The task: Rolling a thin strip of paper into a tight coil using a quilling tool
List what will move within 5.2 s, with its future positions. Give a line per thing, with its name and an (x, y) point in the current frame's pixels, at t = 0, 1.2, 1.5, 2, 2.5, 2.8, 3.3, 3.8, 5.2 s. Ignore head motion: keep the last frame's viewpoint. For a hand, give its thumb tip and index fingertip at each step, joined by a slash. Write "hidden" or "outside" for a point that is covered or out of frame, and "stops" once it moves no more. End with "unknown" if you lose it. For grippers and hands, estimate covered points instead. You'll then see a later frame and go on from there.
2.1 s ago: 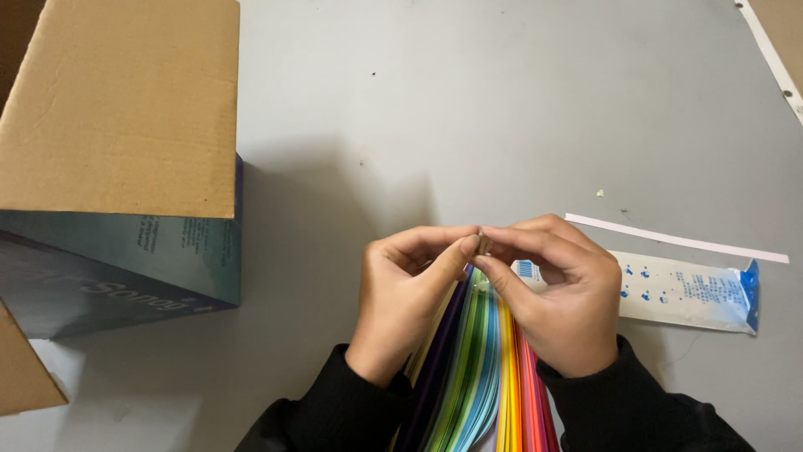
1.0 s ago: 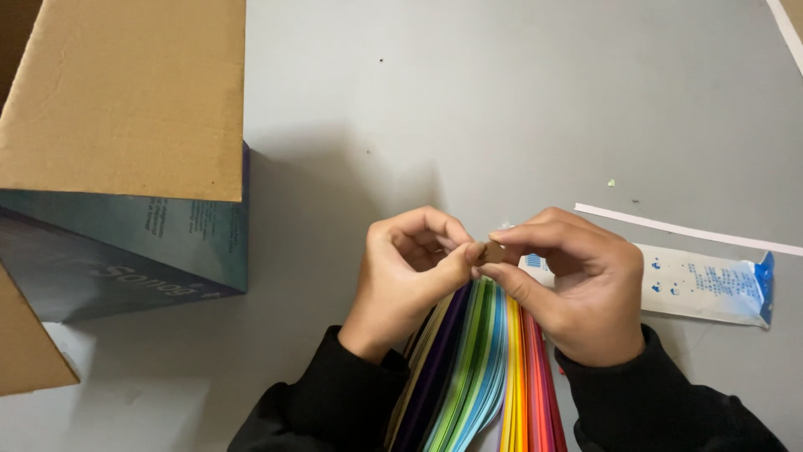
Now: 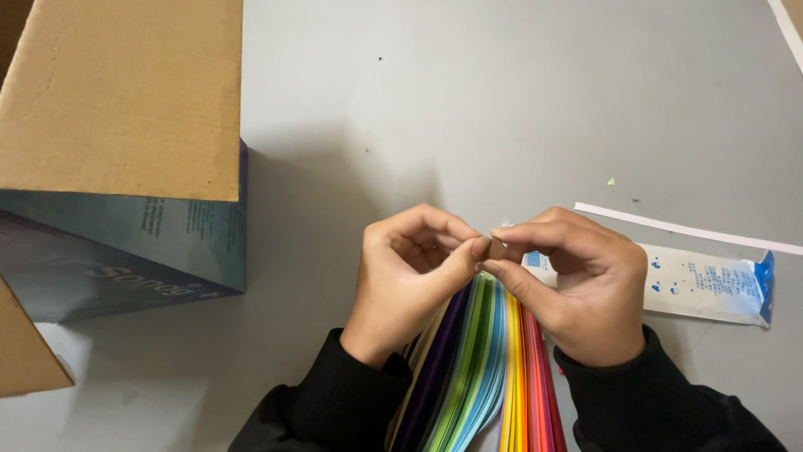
left hand: (485, 242)/(477, 247) (482, 241)/(481, 214) (483, 239)/(489, 251) (478, 233)/(488, 237) (478, 231)/(480, 238) (474, 229)/(479, 237) (473, 229)/(477, 242) (468, 231)/(472, 244) (484, 240)/(488, 250)
right hand: (482, 261)/(498, 238) (487, 249)/(497, 226) (492, 243)/(499, 221) (492, 244)/(500, 219) (494, 249)/(502, 218) (493, 250)/(500, 218) (491, 250)/(495, 220) (488, 255)/(490, 227) (504, 267)/(511, 240)

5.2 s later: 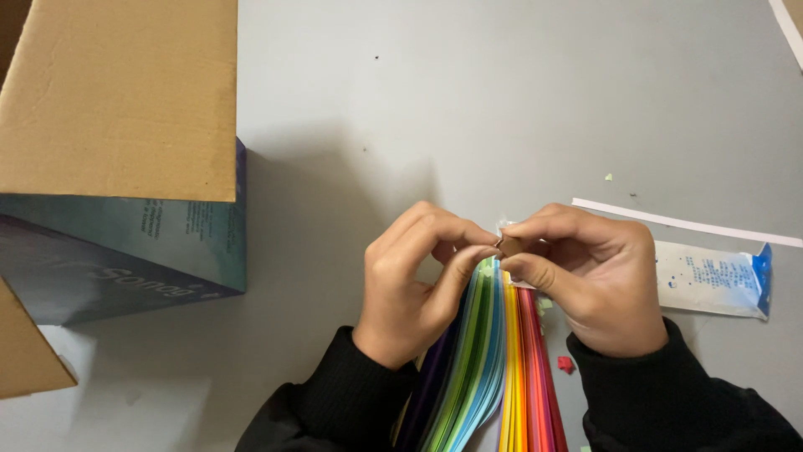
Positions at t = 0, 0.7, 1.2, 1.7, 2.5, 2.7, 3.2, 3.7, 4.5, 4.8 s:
small brown folded paper star: (508, 245) (509, 247) (506, 248) (513, 251) (511, 252) (510, 252) (452, 327) (489, 282) (512, 254) (511, 253)
left hand: (484, 238)/(488, 248) (481, 237)/(487, 250) (477, 239)/(483, 251) (492, 245)/(495, 253) (490, 247)/(491, 254) (486, 245)/(489, 258) (433, 322)/(437, 335) (473, 281)/(472, 291) (495, 251)/(495, 260) (487, 248)/(494, 262)
right hand: (504, 264)/(511, 237) (502, 267)/(510, 240) (500, 268)/(505, 243) (506, 272)/(508, 241) (503, 271)/(508, 243) (496, 270)/(504, 245) (452, 335)/(437, 311) (482, 300)/(481, 277) (503, 269)/(506, 243) (502, 270)/(502, 246)

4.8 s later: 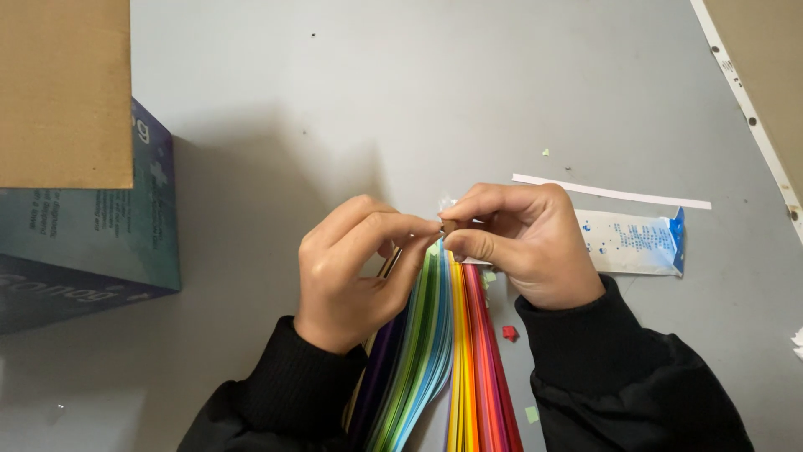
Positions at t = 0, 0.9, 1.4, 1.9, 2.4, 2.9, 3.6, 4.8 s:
long brown paper strip: hidden hidden hidden hidden hidden hidden (402, 270) (399, 248)
white and blue plastic packet: (592, 241) (592, 241) (592, 241) (592, 241) (592, 241) (562, 241) stops
left hand: (425, 223)/(431, 235) (417, 218)/(429, 231) (419, 226)/(430, 230) (355, 208)/(354, 190) (418, 270)/(400, 256) (407, 261)/(401, 244) (410, 258)/(415, 252) (417, 216)/(416, 205)
right hand: (443, 243)/(442, 220) (437, 235)/(439, 216) (436, 233)/(438, 215) (521, 189)/(502, 169) (448, 223)/(438, 201) (431, 243)/(423, 215) (435, 246)/(428, 233) (456, 197)/(444, 182)

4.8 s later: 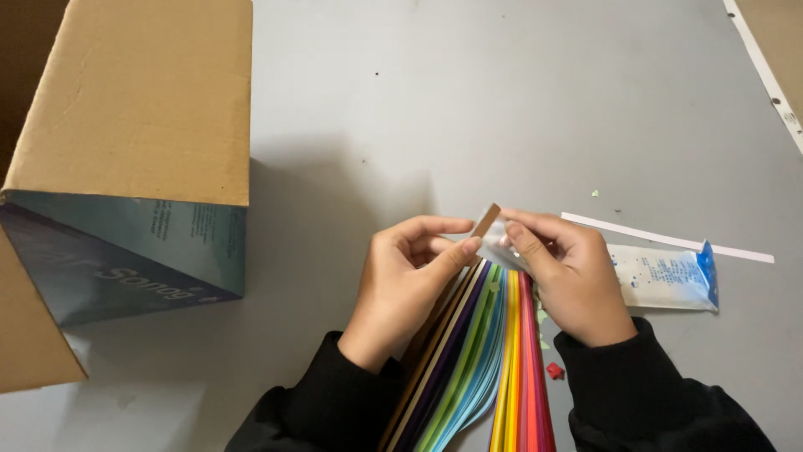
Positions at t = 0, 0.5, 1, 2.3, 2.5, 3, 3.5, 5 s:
long brown paper strip: (454, 270) (455, 285) (517, 292) (414, 228) (395, 229) (436, 227) (461, 251) (499, 240)
white and blue plastic packet: (622, 274) (629, 292) (616, 286) (616, 286) (607, 288) (612, 306) (620, 314) (620, 314)
left hand: (475, 242)/(473, 232) (471, 256)/(471, 242) (474, 290)/(515, 262) (450, 224)/(458, 214) (457, 229)/(464, 220) (458, 226)/(471, 229) (451, 226)/(458, 261) (465, 223)/(465, 231)
right hand: (511, 227)/(498, 213) (500, 251)/(504, 221) (512, 242)/(500, 244) (486, 246)/(456, 223) (497, 240)/(483, 234) (520, 224)/(513, 218) (495, 247)/(479, 235) (484, 244)/(480, 246)

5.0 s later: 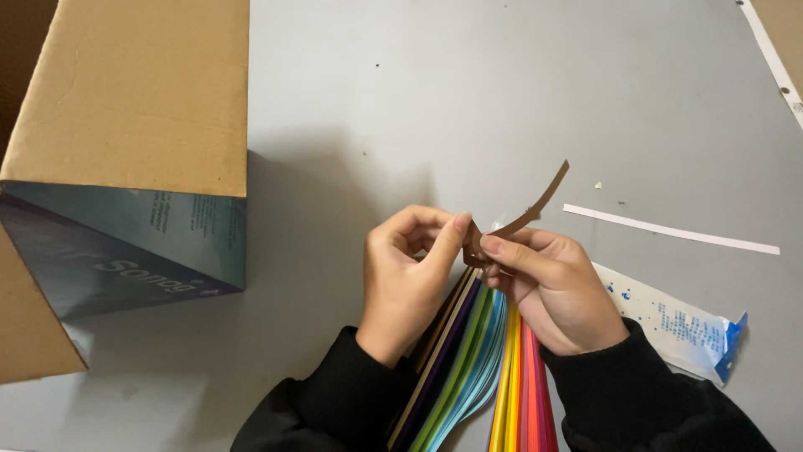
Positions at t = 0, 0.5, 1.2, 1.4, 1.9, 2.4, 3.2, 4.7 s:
long brown paper strip: (502, 232) (524, 222) (552, 209) (548, 203) (535, 205) (536, 203) (532, 218) (482, 222)
left hand: (468, 215)/(467, 224) (481, 226)/(470, 218) (469, 243)/(470, 251) (471, 253)/(472, 254) (484, 266)/(472, 262) (482, 264)/(471, 268) (478, 278)/(453, 286) (469, 226)/(474, 248)
right hand: (487, 237)/(483, 239) (493, 238)/(489, 238) (493, 249)/(488, 243) (493, 249)/(491, 246) (501, 245)/(497, 244) (496, 247)/(492, 245) (475, 270)/(481, 266) (485, 257)/(486, 264)

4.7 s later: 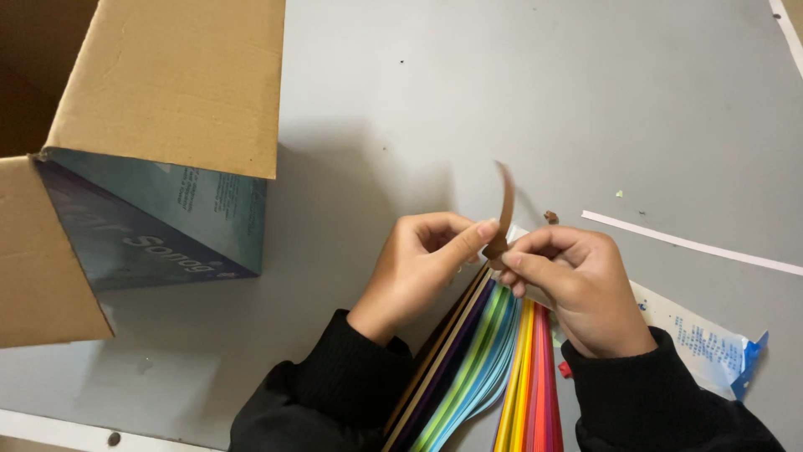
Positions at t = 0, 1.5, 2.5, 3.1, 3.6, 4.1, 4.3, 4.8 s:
long brown paper strip: (504, 222) (521, 215) (560, 193) (543, 196) (488, 169) (479, 199) stops
left hand: (493, 225)/(495, 248) (501, 247)/(498, 257) (510, 249)/(510, 257) (515, 253)/(512, 261) (499, 233)/(496, 243) (486, 218)/(488, 240) stops
right hand: (504, 258)/(505, 265) (518, 234)/(498, 235) (512, 228)/(519, 252) (515, 236)/(520, 240) (516, 236)/(509, 221) (494, 252)/(491, 241) (493, 254)/(490, 245) (495, 256)/(491, 247)

